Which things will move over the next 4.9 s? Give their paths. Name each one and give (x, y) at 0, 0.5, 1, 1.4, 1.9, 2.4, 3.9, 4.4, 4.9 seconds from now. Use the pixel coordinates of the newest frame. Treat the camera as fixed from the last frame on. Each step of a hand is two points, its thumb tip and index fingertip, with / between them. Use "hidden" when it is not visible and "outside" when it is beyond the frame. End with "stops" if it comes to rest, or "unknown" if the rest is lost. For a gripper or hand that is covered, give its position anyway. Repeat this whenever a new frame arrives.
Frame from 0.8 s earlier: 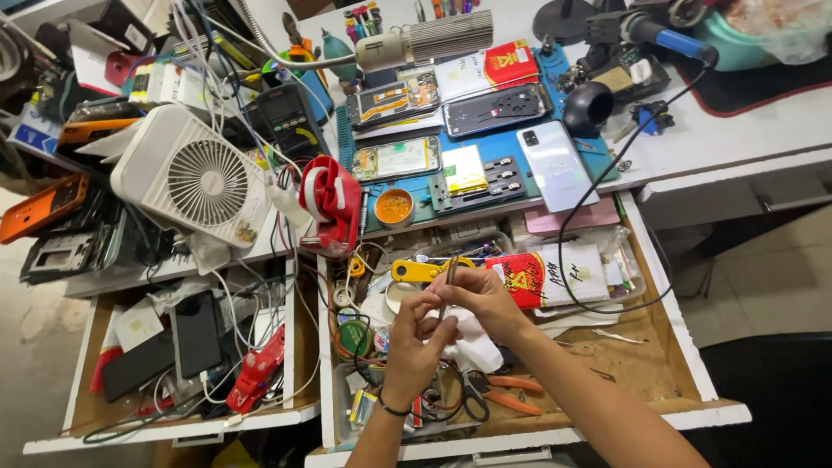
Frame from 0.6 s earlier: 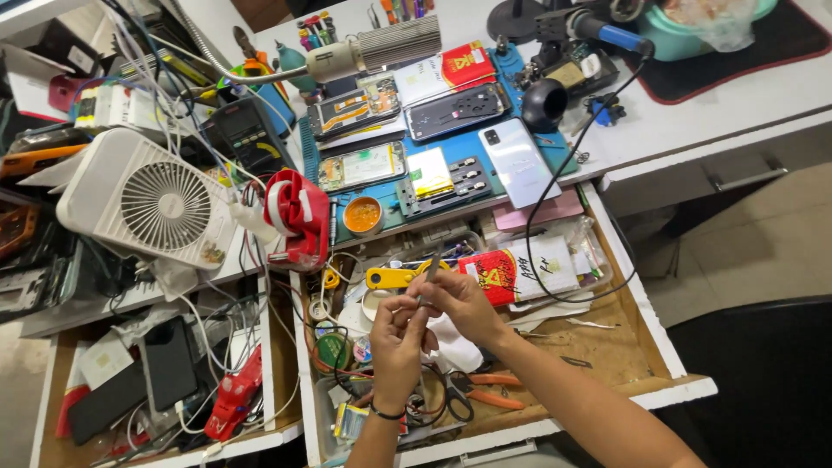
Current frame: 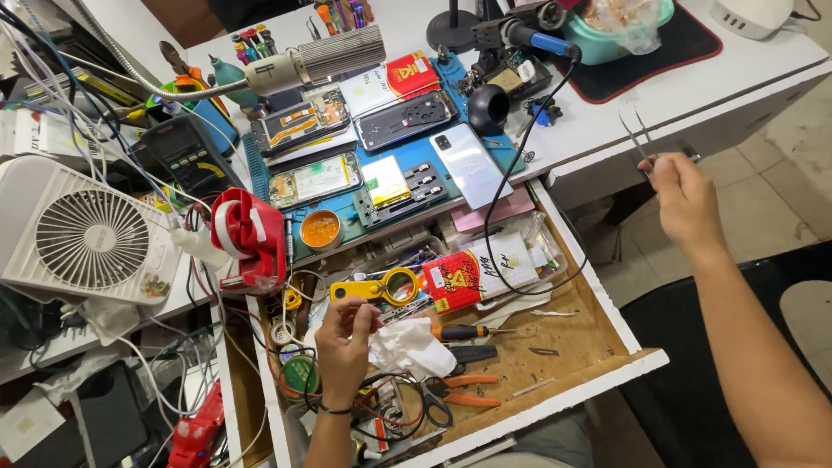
metal tweezers: (642, 143) (586, 116) stops
left hand: (367, 309)/(368, 306) (370, 307)/(369, 306) (370, 308)/(370, 304) (366, 308)/(357, 284) (366, 310)/(368, 309) (340, 323)/(333, 278) (325, 320)/(280, 302) (323, 308)/(279, 291) (304, 321)/(268, 296)
right hand: (663, 159)/(641, 172) (590, 123)/(597, 126) (582, 120)/(591, 124) (597, 84)/(616, 119) (596, 31)/(601, 43) (488, 105)/(496, 103) (442, 320)/(452, 333) (431, 316)/(449, 327) (435, 307)/(439, 315)

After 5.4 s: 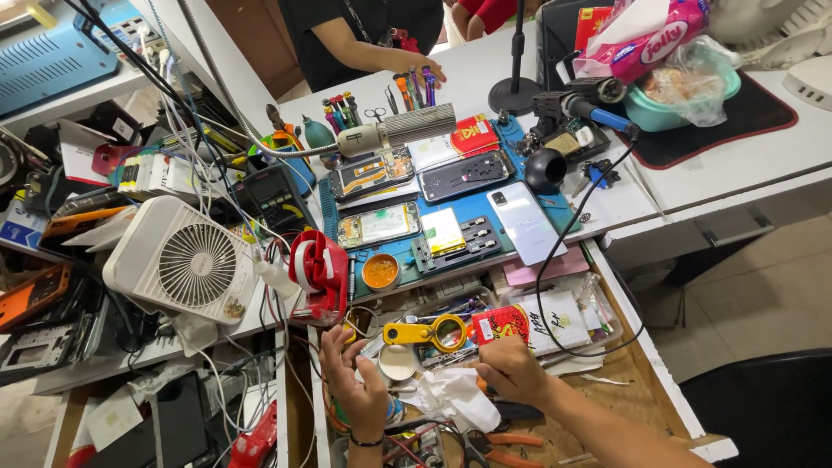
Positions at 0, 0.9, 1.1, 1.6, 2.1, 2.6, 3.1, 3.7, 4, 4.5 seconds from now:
left hand: (360, 359)/(325, 332) (354, 353)/(322, 336) (358, 353)/(329, 334) (358, 352)/(328, 334) (376, 351)/(332, 339) (380, 342)/(382, 321) (406, 278)/(420, 242) (434, 271)/(440, 248) (413, 282)/(425, 237) (432, 287)/(421, 247)
right hand: (477, 365)/(499, 378) (481, 358)/(496, 367) (477, 371)/(494, 379) (466, 371)/(457, 359) (479, 364)/(477, 381) (486, 365)/(507, 380) stops

